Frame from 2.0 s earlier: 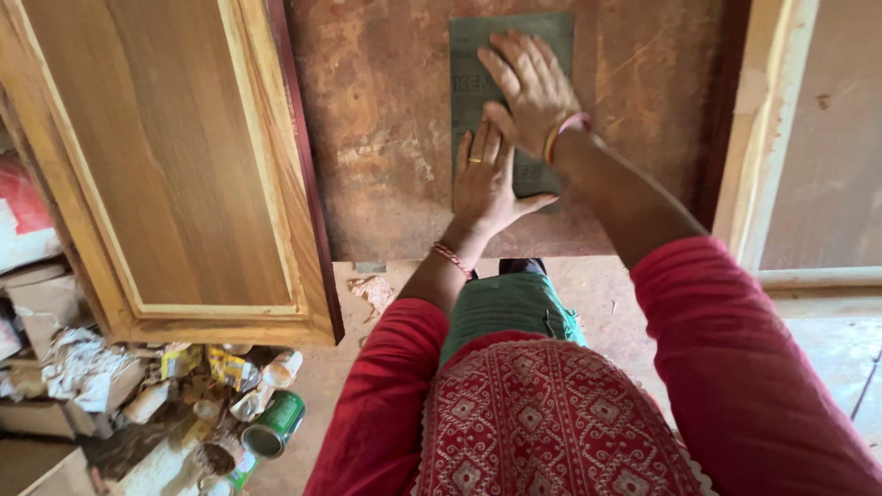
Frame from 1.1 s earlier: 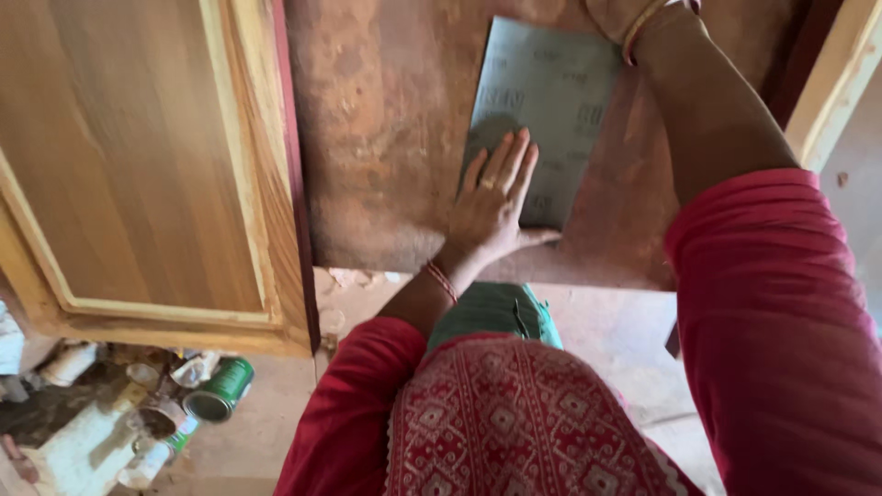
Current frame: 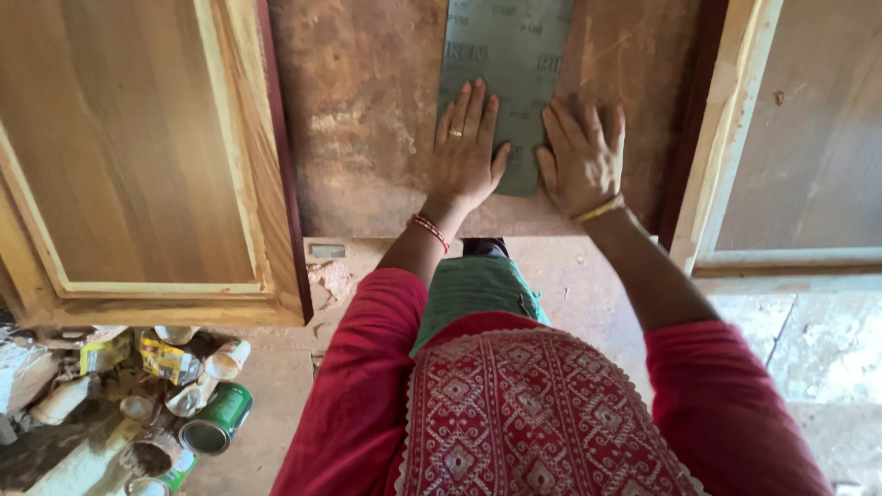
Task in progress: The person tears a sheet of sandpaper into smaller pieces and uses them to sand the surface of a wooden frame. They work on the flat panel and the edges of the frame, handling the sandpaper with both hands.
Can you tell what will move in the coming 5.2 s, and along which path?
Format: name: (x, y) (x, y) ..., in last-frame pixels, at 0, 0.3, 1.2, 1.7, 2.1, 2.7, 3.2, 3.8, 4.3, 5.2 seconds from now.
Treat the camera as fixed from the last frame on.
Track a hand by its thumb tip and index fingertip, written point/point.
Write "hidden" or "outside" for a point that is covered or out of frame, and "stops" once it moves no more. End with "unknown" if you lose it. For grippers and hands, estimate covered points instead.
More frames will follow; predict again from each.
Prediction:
dark sandpaper sheet with grey printed back: (504, 85) (504, 83) (502, 88) (500, 98) (506, 100) (609, 125) (606, 150) (529, 175) (516, 172) (519, 108)
left hand: (508, 141)/(491, 92) (508, 143)/(491, 93) (510, 137)/(491, 87) (513, 135)/(495, 81) (491, 113)/(466, 69) (608, 150)/(621, 135) (580, 61)/(578, 15) (534, 92)/(523, 82) (503, 96)/(502, 91) (468, 56)/outside
right hand: (537, 151)/(550, 109) (542, 121)/(557, 74) (534, 126)/(557, 78) (527, 200)/(543, 159) (528, 218)/(539, 181) (667, 101)/(681, 62) (610, 67)/(630, 25) (560, 111)/(554, 90) (546, 117)/(540, 92) (576, 39)/(577, 43)

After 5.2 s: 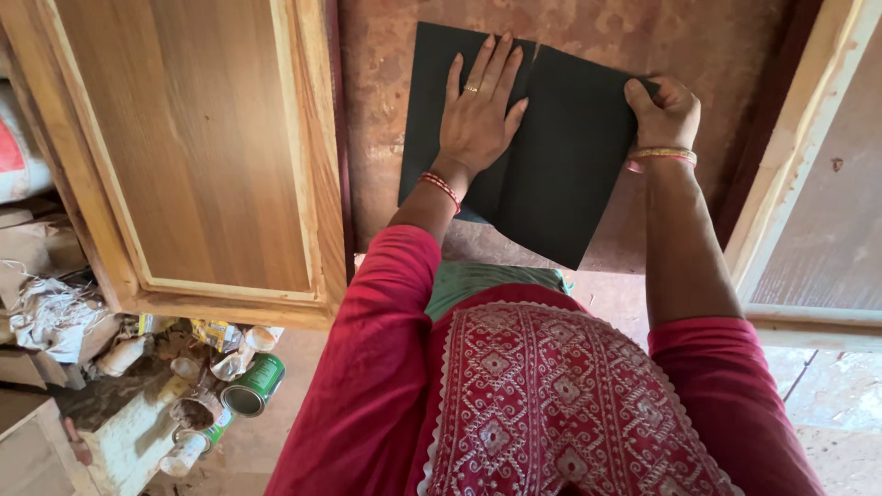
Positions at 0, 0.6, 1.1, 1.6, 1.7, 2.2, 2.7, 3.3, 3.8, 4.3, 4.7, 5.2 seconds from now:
dark sandpaper sheet with grey printed back: (568, 152) (570, 139) (585, 120) (594, 116) (594, 122) (571, 111) (600, 112) (675, 124) (604, 161) (599, 247) (692, 337) (676, 396)
dark sandpaper piece: (462, 121) (459, 128) (462, 115) (465, 116) (462, 123) (454, 103) (447, 107) (451, 107) (465, 75) stops
left hand: (524, 103)/(515, 50) (518, 88)/(505, 36) (516, 129)/(499, 80) (516, 130)/(501, 78) (516, 130)/(502, 77) (503, 131)/(500, 89) (497, 117)/(490, 73) (507, 130)/(494, 78) (530, 136)/(519, 142) (541, 183)/(560, 177) (588, 284)/(595, 243) (605, 441)/(653, 392)
right hand: (632, 87)/(633, 91) (627, 124)/(628, 141) (621, 118)/(632, 132) (626, 123)/(644, 144) (627, 117)/(644, 136) (603, 132)/(609, 144) (623, 141)/(641, 160) (669, 177)/(685, 168) (669, 244)/(674, 235) (661, 306)/(665, 315) (852, 443)/(866, 323) (776, 350)/(787, 341)

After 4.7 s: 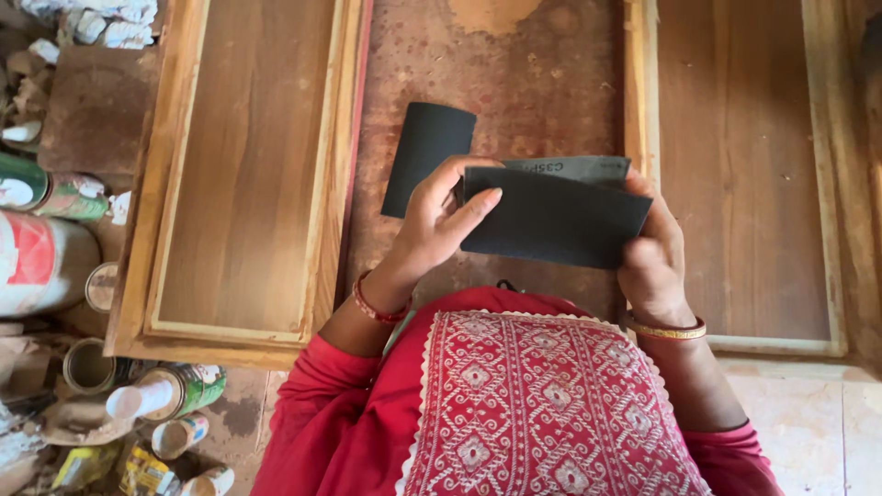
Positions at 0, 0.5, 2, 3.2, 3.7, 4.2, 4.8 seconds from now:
dark sandpaper sheet with grey printed back: (551, 214) (547, 242) (514, 229) (509, 249) (526, 241) (511, 245) (516, 245)
left hand: (492, 197)/(493, 175) (497, 237)/(507, 178) (477, 192)/(482, 191) (525, 201)/(521, 201) (521, 264)/(524, 236) (511, 296)/(518, 258) (504, 273)/(501, 245)
right hand: (636, 236)/(622, 180) (608, 232)/(612, 226) (549, 227)/(542, 222) (550, 267)/(549, 267) (547, 265)/(547, 272) (512, 230)/(525, 199) (528, 226)/(530, 201)

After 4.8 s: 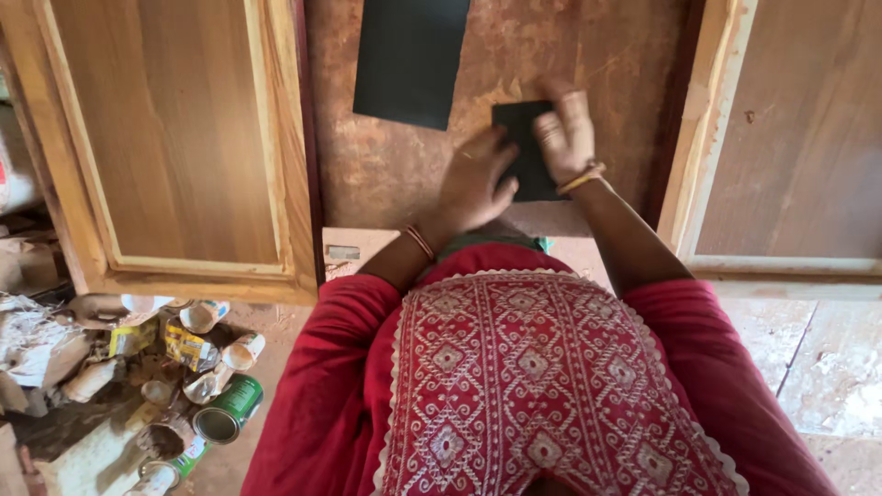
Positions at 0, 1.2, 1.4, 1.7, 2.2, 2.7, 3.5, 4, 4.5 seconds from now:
dark sandpaper sheet with grey printed back: (528, 149) (551, 170) (553, 171) (601, 236) (568, 267) (567, 270) (565, 283) (588, 254) (573, 244)
left hand: (511, 183)/(509, 146) (565, 212)/(572, 182) (577, 212)/(576, 173) (583, 257)/(553, 141) (533, 279)/(531, 225) (535, 284)/(535, 220) (533, 292)/(541, 232) (548, 272)/(539, 250) (538, 238)/(539, 224)
right hand: (545, 125)/(551, 88) (663, 166)/(581, 131) (639, 232)/(588, 160) (652, 269)/(608, 194) (619, 271)/(645, 228) (625, 279)/(645, 250) (644, 283)/(632, 264) (682, 243)/(667, 228) (583, 280)/(604, 236)

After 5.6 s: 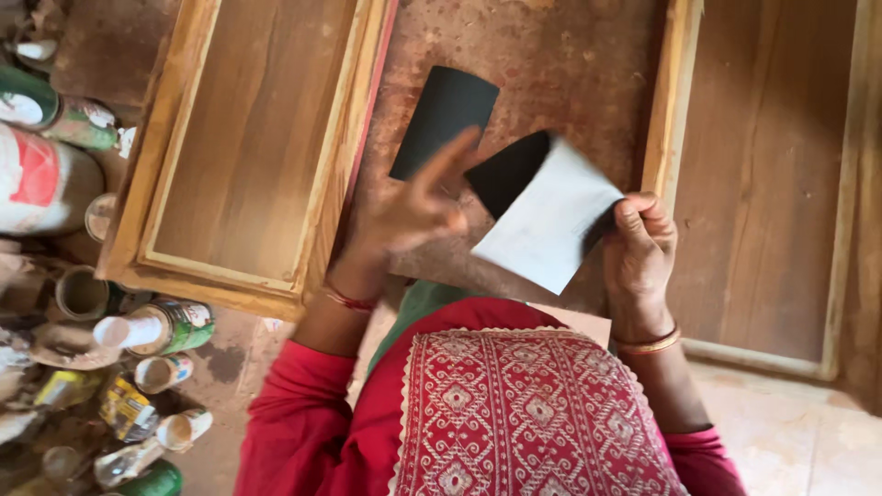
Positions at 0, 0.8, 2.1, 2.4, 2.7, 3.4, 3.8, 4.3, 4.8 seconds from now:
dark sandpaper sheet with grey printed back: (544, 214) (582, 192) (539, 235) (533, 240) (506, 222) stops
left hand: (471, 233)/(479, 137) (529, 206)/(530, 159) (502, 226)/(503, 213) (485, 227)/(488, 224) (469, 191)/(473, 195) (478, 205)/(478, 204) (489, 227)/(490, 207) (504, 273)/(500, 234) (500, 276)/(498, 237)
right hand: (625, 209)/(628, 206) (628, 227)/(621, 220) (585, 250)/(593, 216) (596, 243)/(590, 233) (545, 218)/(541, 212) (491, 212)/(503, 184) (500, 202)/(511, 180) (507, 181)/(524, 156) (482, 228)/(491, 189)

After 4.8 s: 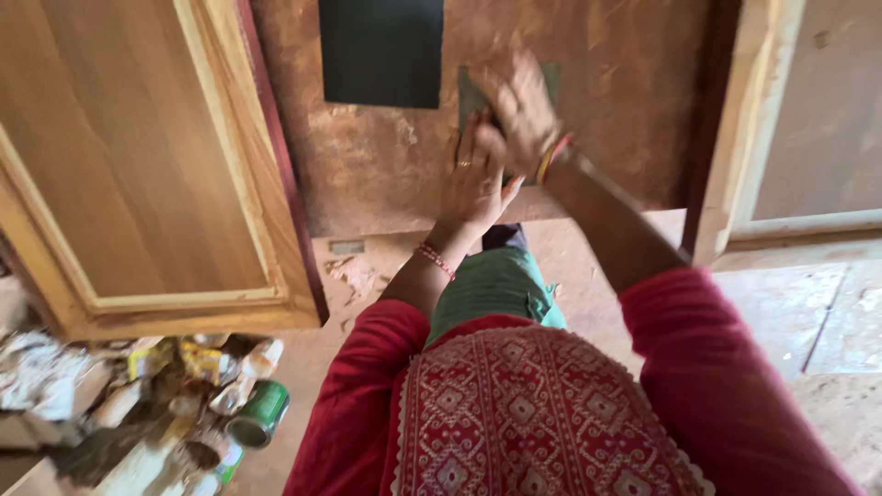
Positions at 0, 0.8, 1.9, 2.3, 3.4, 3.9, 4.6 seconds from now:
dark sandpaper sheet with grey printed back: (504, 117) (506, 119) (515, 116) (506, 107) (523, 86) (488, 86) (508, 106)
left hand: (518, 182)/(504, 130) (525, 172)/(504, 118) (529, 167)/(508, 113) (520, 159)/(499, 109) (575, 128)/(580, 86) (503, 97)/(506, 56) (494, 63)/(490, 29)

